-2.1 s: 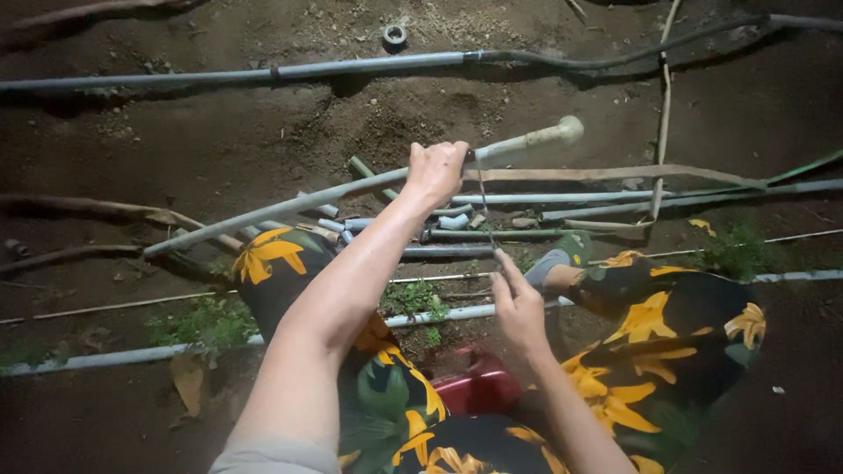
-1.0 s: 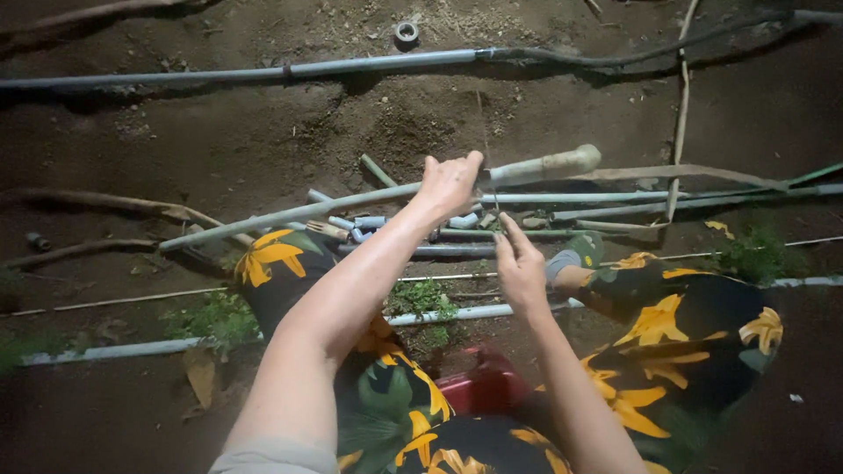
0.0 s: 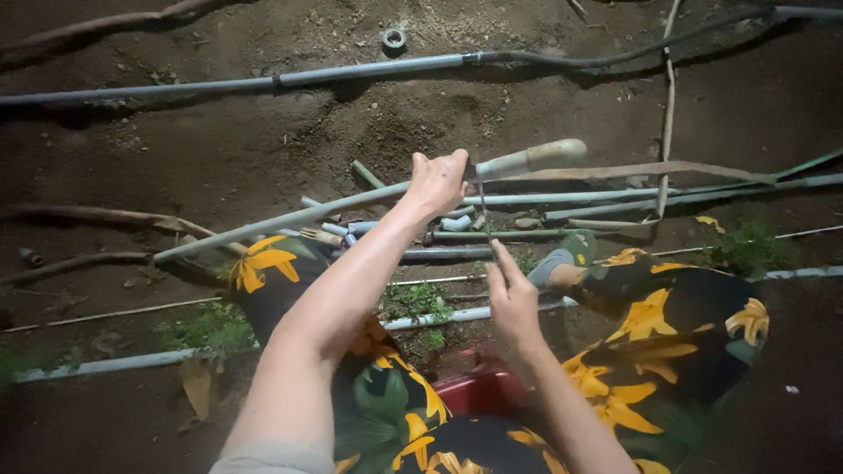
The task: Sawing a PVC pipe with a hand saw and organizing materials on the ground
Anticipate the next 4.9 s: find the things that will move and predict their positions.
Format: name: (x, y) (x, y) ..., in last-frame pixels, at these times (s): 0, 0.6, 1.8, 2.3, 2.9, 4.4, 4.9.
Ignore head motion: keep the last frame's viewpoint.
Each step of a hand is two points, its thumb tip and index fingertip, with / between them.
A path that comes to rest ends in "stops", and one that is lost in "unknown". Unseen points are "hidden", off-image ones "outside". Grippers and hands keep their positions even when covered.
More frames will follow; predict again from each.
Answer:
thin hand saw blade: (481, 191) (478, 178) (480, 196) (482, 198) (482, 177) (481, 164) (478, 161)
right hand: (489, 268)/(491, 241) (492, 258)/(494, 232) (488, 278)/(491, 249) (492, 281)/(494, 251) (488, 254)/(490, 227) (491, 244)/(494, 219) (491, 239)/(494, 214)

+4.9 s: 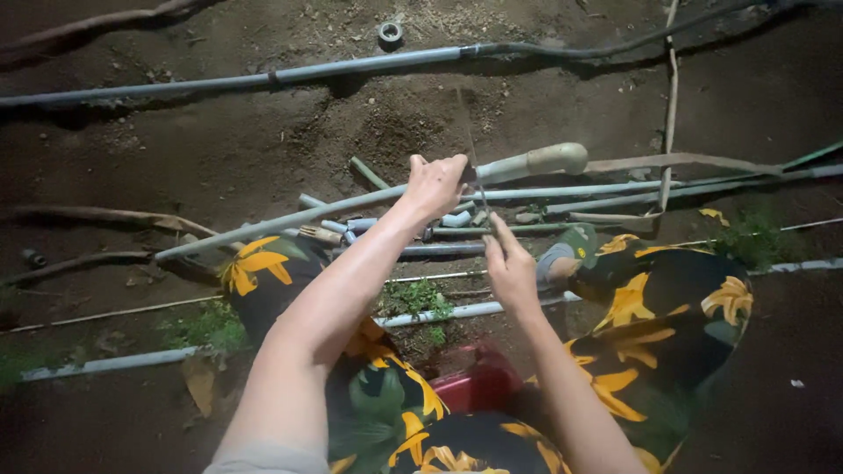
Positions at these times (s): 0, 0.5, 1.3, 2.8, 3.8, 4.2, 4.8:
long gray PVC pipe with elbow fitting: (373, 198) (381, 202) (372, 203) (352, 254) (345, 249) stops
thin hand saw blade: (474, 159) (479, 156) (469, 160) (474, 230) (479, 243) (477, 243) (469, 231)
left hand: (463, 187)/(460, 174) (471, 193)/(466, 180) (464, 187)/(464, 170) (466, 237)/(461, 216) (465, 226)/(459, 210) (460, 226)/(455, 208) (457, 225)/(453, 208)
right hand: (488, 238)/(491, 213) (495, 232)/(494, 207) (487, 240)/(489, 215) (489, 292)/(491, 269) (501, 321)/(499, 294) (502, 319)/(500, 293) (490, 297)/(489, 272)

